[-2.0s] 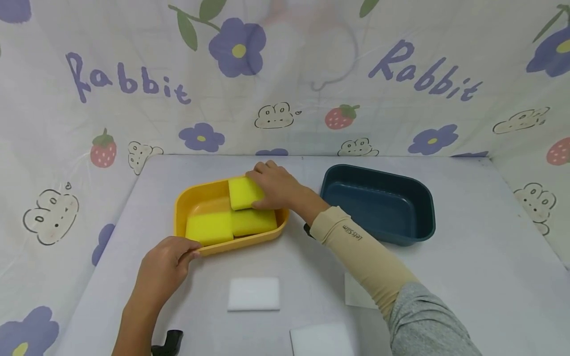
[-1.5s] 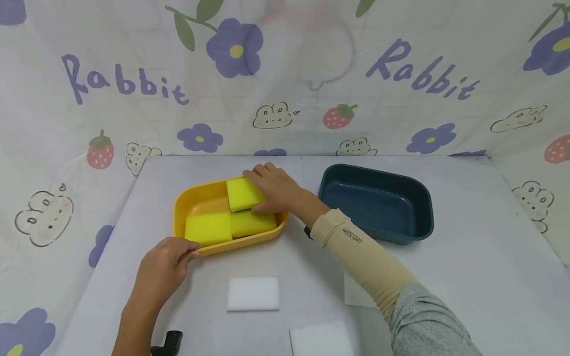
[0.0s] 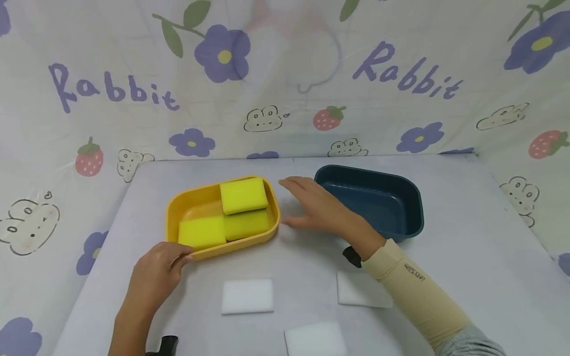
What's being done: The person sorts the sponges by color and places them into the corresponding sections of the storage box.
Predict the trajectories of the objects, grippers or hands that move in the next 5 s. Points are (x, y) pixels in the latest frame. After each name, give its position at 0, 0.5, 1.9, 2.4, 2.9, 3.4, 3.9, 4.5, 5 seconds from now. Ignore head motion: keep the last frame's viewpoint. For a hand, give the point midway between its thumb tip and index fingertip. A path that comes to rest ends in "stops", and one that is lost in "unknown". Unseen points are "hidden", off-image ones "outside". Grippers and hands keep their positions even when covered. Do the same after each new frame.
white sponge: (248, 296) (248, 296) (248, 296) (249, 296) (262, 287) (296, 250) (317, 221) (329, 206) (342, 202)
left hand: (206, 248) (208, 249) (256, 289) (258, 288) (270, 279) (302, 247) (320, 220) (330, 206) (340, 199)
right hand: (286, 199) (329, 207) (386, 228) (391, 230) stops

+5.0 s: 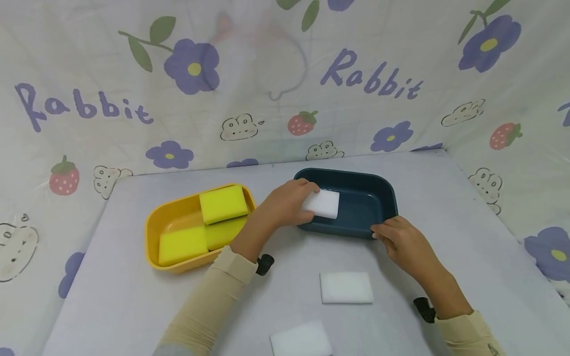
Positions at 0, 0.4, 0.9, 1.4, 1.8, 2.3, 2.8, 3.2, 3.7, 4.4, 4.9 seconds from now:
white sponge: (320, 203) (323, 206) (322, 211) stops
left hand: (318, 200) (322, 206) (319, 213) (316, 214) (316, 216) (316, 216) (319, 210) (317, 210) (312, 244) (307, 318) (300, 319)

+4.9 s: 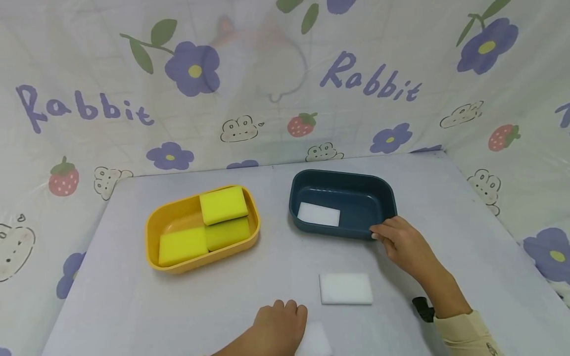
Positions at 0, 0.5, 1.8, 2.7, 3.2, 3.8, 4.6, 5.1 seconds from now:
white sponge: (309, 341) (307, 341) (311, 255) (331, 224) (344, 212) (358, 208) (370, 210) (367, 212)
left hand: (300, 320) (298, 323) (309, 250) (326, 222) (337, 211) (351, 208) (361, 211) (360, 208)

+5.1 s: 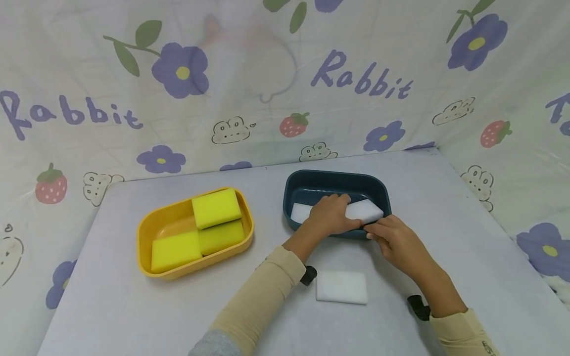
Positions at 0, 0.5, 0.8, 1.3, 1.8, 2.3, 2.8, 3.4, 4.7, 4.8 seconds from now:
left hand: (354, 208) (344, 205) (343, 212) (347, 214) (346, 215) (346, 215) (348, 211) (339, 220) (340, 283) (340, 282)

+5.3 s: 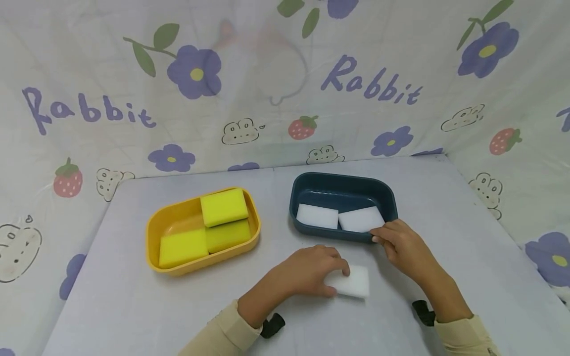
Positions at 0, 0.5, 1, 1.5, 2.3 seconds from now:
white sponge: (346, 281) (337, 221) (335, 203) (333, 200) hidden
left hand: (341, 274) (334, 224) (333, 205) (332, 201) unknown

